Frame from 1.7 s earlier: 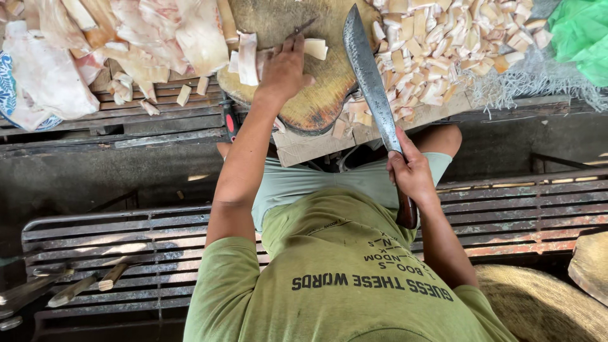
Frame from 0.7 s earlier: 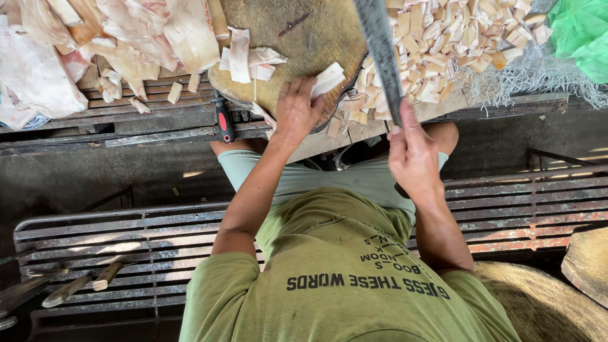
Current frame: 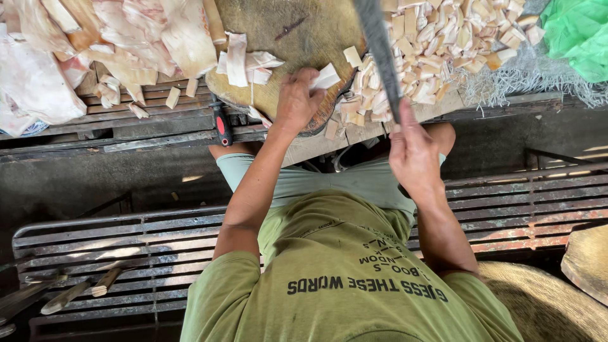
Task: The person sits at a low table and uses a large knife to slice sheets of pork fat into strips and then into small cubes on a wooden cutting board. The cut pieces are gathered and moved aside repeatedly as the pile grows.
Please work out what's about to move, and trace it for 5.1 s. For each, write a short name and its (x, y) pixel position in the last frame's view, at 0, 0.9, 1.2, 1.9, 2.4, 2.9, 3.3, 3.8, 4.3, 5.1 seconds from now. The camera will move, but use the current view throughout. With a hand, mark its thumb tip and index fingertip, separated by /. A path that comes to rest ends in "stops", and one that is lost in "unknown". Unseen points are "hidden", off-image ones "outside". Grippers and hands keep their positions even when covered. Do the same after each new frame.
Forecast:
large knife: (386, 66) (341, 80) (399, 67) (340, 100) (397, 62) (365, 79) (377, 71) (404, 64) (411, 63) (342, 84)
pale pork fat strip: (323, 79) (324, 79) (324, 80) (333, 71) hidden hidden hidden hidden hidden hidden
pinkish pork fat strip: (237, 59) (237, 59) (237, 59) (244, 47) (247, 47) (332, 75) (332, 78) (333, 75) (329, 76) (323, 85)
left hand: (324, 92)/(315, 74) (321, 94)/(316, 79) (322, 97)/(315, 79) (264, 68)/(242, 42) (240, 56)/(244, 39) (327, 100)/(323, 79) (318, 97)/(318, 77) (328, 93)/(321, 67) (323, 92)/(317, 75) (308, 90)/(301, 67)
right hand: (399, 132)/(407, 102) (372, 139)/(370, 108) (397, 132)/(414, 106) (382, 157)/(377, 130) (412, 121)/(416, 94) (382, 135)/(385, 106) (389, 132)/(397, 107) (402, 128)/(417, 105) (403, 129)/(423, 107) (374, 142)/(375, 111)

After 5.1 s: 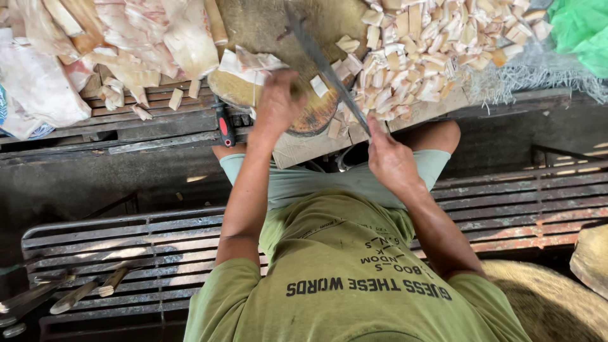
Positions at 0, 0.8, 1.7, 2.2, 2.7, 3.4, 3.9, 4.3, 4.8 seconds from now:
large knife: (337, 85) (410, 49) (373, 75) (335, 79) (337, 84) (385, 65) (352, 69) (339, 76) (338, 77)
ragged triangular pork fat piece: (260, 61) (275, 62) (305, 54) (336, 15) stops
short pork fat strip with pink spot: hidden hidden (303, 94) (305, 90) (294, 92) (318, 76) (320, 82) stops
left hand: (304, 91)/(297, 69) (266, 73)/(262, 61) (301, 53)/(279, 26) (296, 105)/(290, 89) (286, 103)/(283, 92) (310, 97)/(306, 75) (314, 98)/(308, 79) (312, 103)/(306, 83) (318, 96)/(312, 81)
right hand: (371, 142)/(372, 111) (424, 108)/(431, 81) (388, 127)/(393, 101) (393, 116)/(375, 94) (394, 125)/(378, 101) (397, 124)/(407, 94) (377, 133)/(379, 100) (374, 142)/(368, 111) (374, 134)/(373, 104)

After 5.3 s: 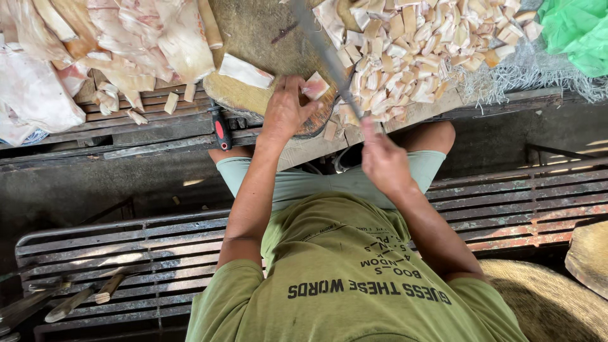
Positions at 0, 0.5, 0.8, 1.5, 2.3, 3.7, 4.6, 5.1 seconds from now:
large knife: (339, 78) (340, 90) (364, 74) (374, 77) (353, 76) (327, 88) (369, 73) (406, 62)
ragged triangular pork fat piece: (330, 20) (330, 20) (330, 20) (324, 49) (313, 87) (312, 90) hidden hidden
white pork fat strip: (246, 71) (246, 71) (246, 71) (246, 71) (246, 71) (246, 71) (276, 81) (306, 93)
left hand: (317, 105)/(301, 86) (265, 43)/(267, 35) (292, 9)/outside (311, 50)/(310, 43) (293, 87)/(291, 80) (297, 91)/(289, 84) (286, 89)/(277, 77) (299, 116)/(290, 91)
right hand: (367, 140)/(368, 113) (373, 153)/(372, 123) (387, 142)/(390, 113) (389, 137)/(395, 108) (379, 141)/(381, 111) (363, 150)/(363, 120) (390, 126)/(391, 97) (394, 132)/(410, 111)

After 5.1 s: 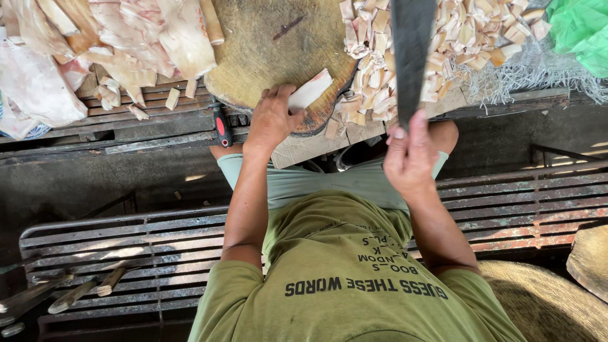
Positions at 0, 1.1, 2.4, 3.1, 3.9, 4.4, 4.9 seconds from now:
large knife: (410, 62) (381, 68) (319, 97) (409, 38) (325, 84) (357, 82) (338, 81)
broad pork fat sheet: (188, 42) (188, 42) (188, 42) (188, 42) (177, 36) (247, 62) (286, 99)
left hand: (302, 114)/(292, 88) (306, 114)/(303, 99) (301, 120)/(299, 102) (290, 104)/(287, 90) (197, 69)/(170, 46) (233, 53)/(231, 35) (260, 111)/(258, 103)
right hand: (397, 132)/(414, 111) (381, 135)/(391, 111) (361, 151)/(354, 123) (417, 86)/(427, 56) (348, 126)/(346, 102) (370, 129)/(375, 101) (366, 144)/(366, 115)

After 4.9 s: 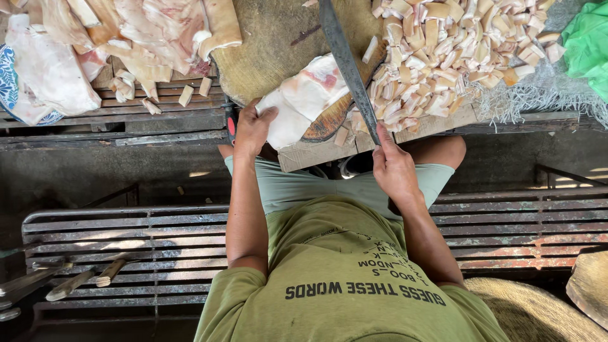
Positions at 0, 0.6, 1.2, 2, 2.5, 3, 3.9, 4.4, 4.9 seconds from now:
large knife: (355, 85) (490, 67) (359, 80) (359, 80) (390, 65) (355, 85) (393, 72) (348, 79) (400, 75)
broad pork fat sheet: (302, 100) (308, 98) (309, 101) (312, 96) (314, 93) (303, 108) (314, 94) stops
left hand: (274, 109)/(273, 101) (280, 111)/(278, 102) (282, 110)/(282, 102) (289, 105)/(288, 99) (290, 104)/(289, 99) (285, 110)/(283, 101) (294, 103)/(285, 86) (303, 98)/(293, 85) (298, 99)/(289, 88)
right hand: (378, 150)/(380, 121) (446, 138)/(483, 124) (384, 141)/(384, 110) (378, 147)/(381, 116) (401, 137)/(414, 111) (385, 147)/(384, 117) (386, 136)/(399, 111) (372, 144)/(374, 115) (401, 140)/(418, 117)

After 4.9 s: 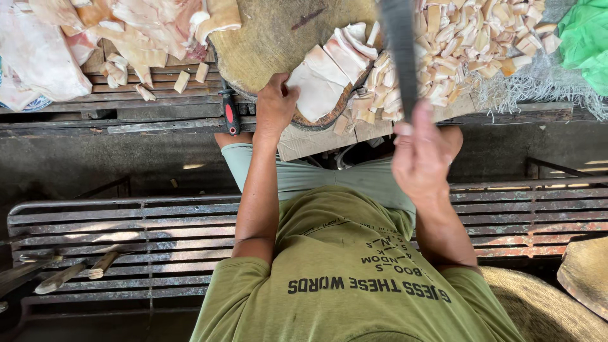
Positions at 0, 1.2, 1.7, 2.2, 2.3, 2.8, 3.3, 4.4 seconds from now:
large knife: (404, 62) (336, 79) (347, 75) (373, 67) (441, 58) (312, 76) (327, 94) (408, 83)
broad pork fat sheet: (317, 84) (307, 104) (317, 86) (315, 81) (315, 81) (311, 87) (304, 86) (303, 82)
bunch of pork fat strips: (351, 49) (351, 49) (351, 49) (351, 49) (351, 49) (351, 49) (351, 49) (332, 38)
left hand: (296, 88)/(287, 76) (299, 100)/(285, 94) (297, 85)/(285, 69) (275, 82)/(266, 73) (273, 80)/(264, 72) (307, 85)/(293, 69) (298, 73)/(282, 67) (320, 62)/(318, 25)
right hand: (403, 129)/(421, 105) (372, 141)/(370, 111) (370, 137)/(374, 108) (391, 131)/(400, 106) (407, 131)/(428, 114) (354, 129)/(343, 95) (371, 155)/(365, 122) (406, 136)/(420, 110)

